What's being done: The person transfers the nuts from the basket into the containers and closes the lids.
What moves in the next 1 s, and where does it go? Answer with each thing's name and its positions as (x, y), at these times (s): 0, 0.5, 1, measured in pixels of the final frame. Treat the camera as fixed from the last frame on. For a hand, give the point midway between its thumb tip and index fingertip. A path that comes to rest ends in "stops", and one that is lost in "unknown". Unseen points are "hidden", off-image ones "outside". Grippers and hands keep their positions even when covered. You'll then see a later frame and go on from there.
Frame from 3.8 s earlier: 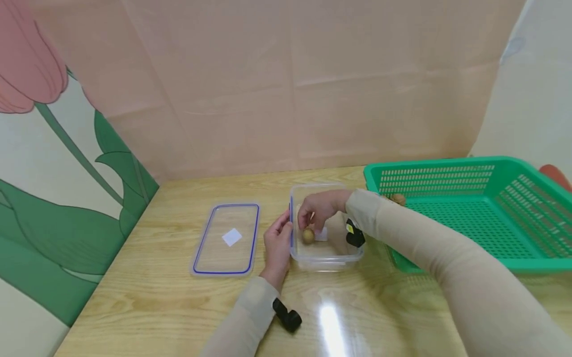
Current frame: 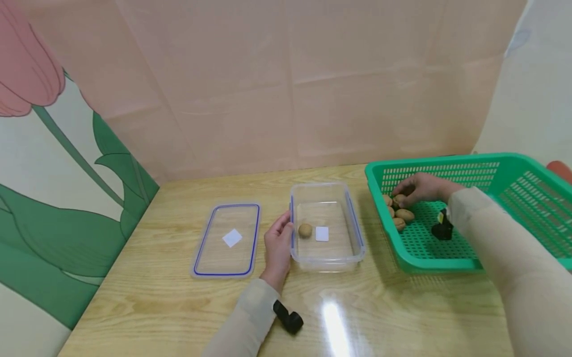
brown walnut: (399, 199) (399, 191) (392, 178)
right hand: (406, 201) (405, 192) (401, 176)

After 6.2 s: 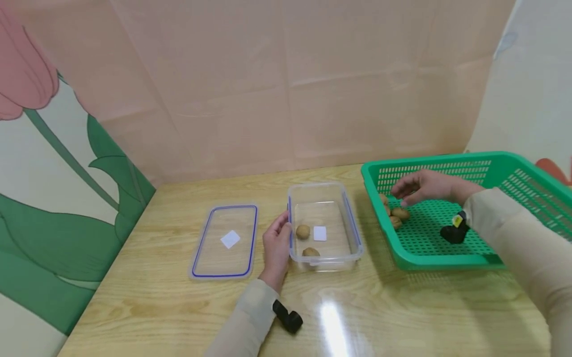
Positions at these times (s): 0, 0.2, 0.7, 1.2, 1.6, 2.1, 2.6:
brown walnut: (400, 213) (400, 213) (400, 213) (399, 213) (400, 204) (400, 189) (395, 180)

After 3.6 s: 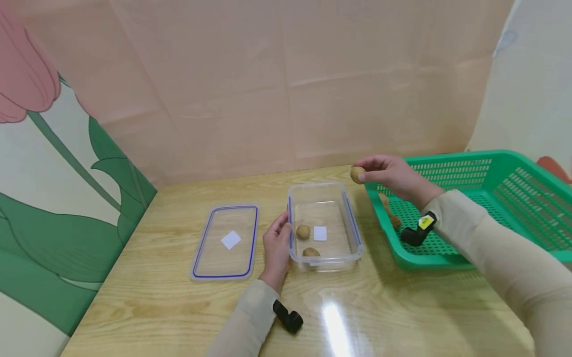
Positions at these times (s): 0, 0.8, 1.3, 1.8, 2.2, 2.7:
brown walnut: (358, 175) (316, 196) (302, 213) (299, 223) (299, 225) (303, 241)
right hand: (366, 174) (325, 193) (310, 213) (307, 225) (307, 224) (308, 203)

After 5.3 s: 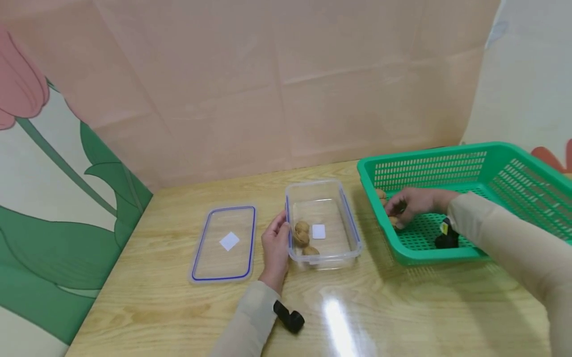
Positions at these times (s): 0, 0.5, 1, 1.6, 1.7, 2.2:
brown walnut: (394, 221) (394, 217) (391, 204) (376, 184) (372, 181) (347, 175)
right hand: (402, 222) (404, 219) (402, 205) (387, 183) (382, 181) (360, 173)

